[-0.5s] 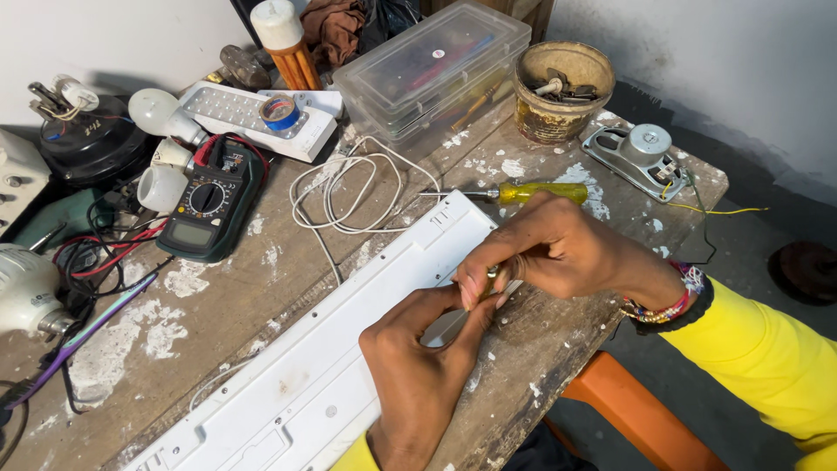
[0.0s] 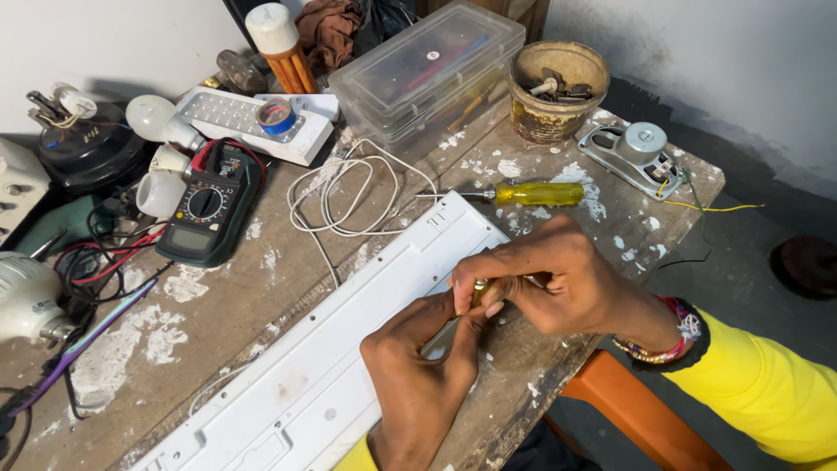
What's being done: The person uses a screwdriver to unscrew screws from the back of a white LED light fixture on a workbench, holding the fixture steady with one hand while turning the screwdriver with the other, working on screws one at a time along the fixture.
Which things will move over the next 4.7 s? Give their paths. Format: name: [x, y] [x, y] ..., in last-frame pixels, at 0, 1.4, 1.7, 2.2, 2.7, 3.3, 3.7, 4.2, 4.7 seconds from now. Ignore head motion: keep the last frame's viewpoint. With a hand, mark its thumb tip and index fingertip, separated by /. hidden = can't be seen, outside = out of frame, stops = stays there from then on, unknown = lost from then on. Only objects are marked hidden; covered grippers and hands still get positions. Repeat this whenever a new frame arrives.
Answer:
small yellow tester screwdriver with metal cap: [479, 290] [478, 282] [484, 282] [490, 285] [488, 276] [493, 274] [510, 284] [516, 279] [521, 285]
left hand: [474, 314]/[467, 288] [482, 310]/[473, 285] [478, 304]/[479, 292] [463, 309]/[485, 278] [475, 304]/[492, 285] [491, 298]/[489, 280] [502, 306]/[502, 277] [508, 304]/[507, 275] [512, 310]/[501, 284]
right hand: [492, 277]/[459, 281] [490, 268]/[459, 270] [498, 264]/[464, 259] [514, 277]/[478, 259] [503, 268]/[479, 250] [499, 266]/[483, 244] [519, 286]/[515, 240] [525, 283]/[523, 238] [529, 288]/[528, 245]

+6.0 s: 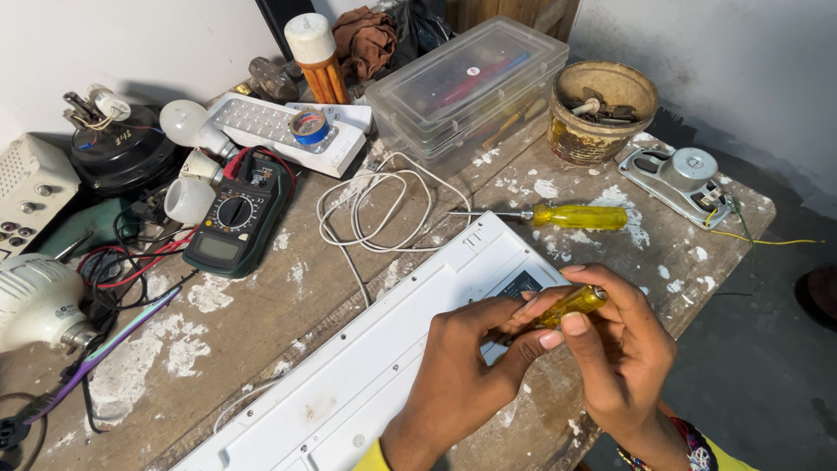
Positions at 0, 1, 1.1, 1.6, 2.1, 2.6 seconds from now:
small yellow tester screwdriver with metal cap: [565, 309] [479, 274] [423, 287] [394, 305] [390, 314] [387, 320]
left hand: [554, 338]/[538, 314] [453, 334]/[453, 310] [396, 350]/[401, 325] [386, 359]/[386, 337] [386, 364]/[387, 338] [401, 363]/[388, 333]
right hand: [572, 313]/[572, 268] [484, 279]/[464, 225] [431, 288]/[404, 239] [398, 301]/[370, 265] [395, 316]/[364, 284] [383, 344]/[365, 295]

